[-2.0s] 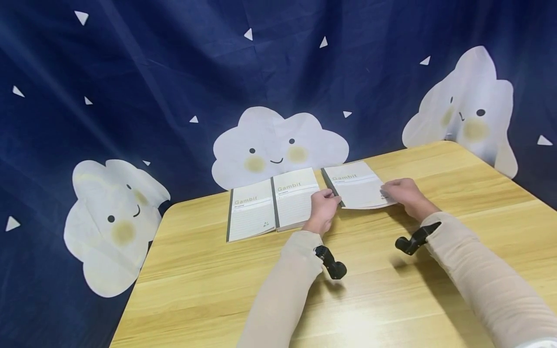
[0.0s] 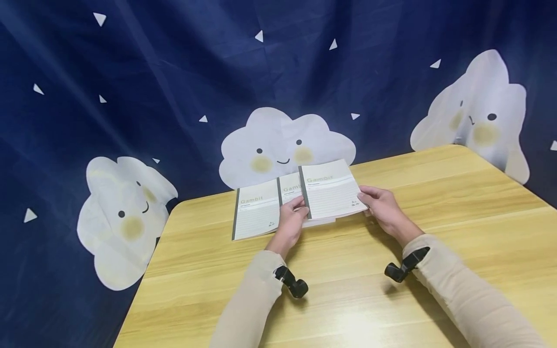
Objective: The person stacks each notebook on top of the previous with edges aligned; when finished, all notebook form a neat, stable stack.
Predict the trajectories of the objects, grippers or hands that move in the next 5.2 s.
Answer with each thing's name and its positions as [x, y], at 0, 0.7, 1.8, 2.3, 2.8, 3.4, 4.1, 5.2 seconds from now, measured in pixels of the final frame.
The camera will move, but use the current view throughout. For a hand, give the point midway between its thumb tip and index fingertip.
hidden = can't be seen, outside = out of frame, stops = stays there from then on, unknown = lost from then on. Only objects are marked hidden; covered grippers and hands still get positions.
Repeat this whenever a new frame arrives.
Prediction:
white Gambit notebook with dark spine: [332, 189] [310, 194] [304, 196] stops
left hand: [307, 203] [284, 207] [280, 211] [281, 214] [281, 214] [278, 212] [242, 220] [232, 217]
right hand: [357, 191] [334, 196] [326, 198] [327, 199] [327, 200] [328, 193] [295, 199] [263, 216]

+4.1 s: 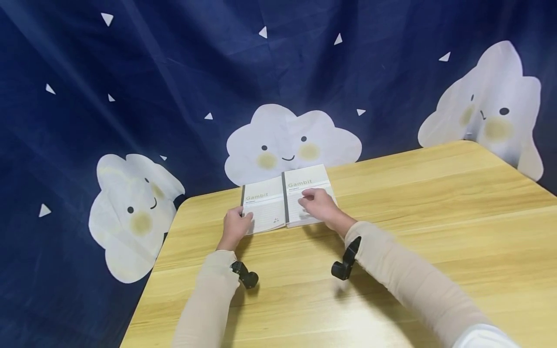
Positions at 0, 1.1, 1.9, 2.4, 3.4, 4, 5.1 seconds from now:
white Gambit notebook with dark spine: [263, 205] [264, 204] [262, 205] [255, 210] [252, 207] [260, 199] [305, 190]
left hand: [247, 216] [237, 214] [236, 218] [229, 222] [231, 219] [237, 210] [281, 202]
right hand: [299, 197] [268, 212] [265, 214] [264, 215] [269, 207] [278, 203] [325, 195]

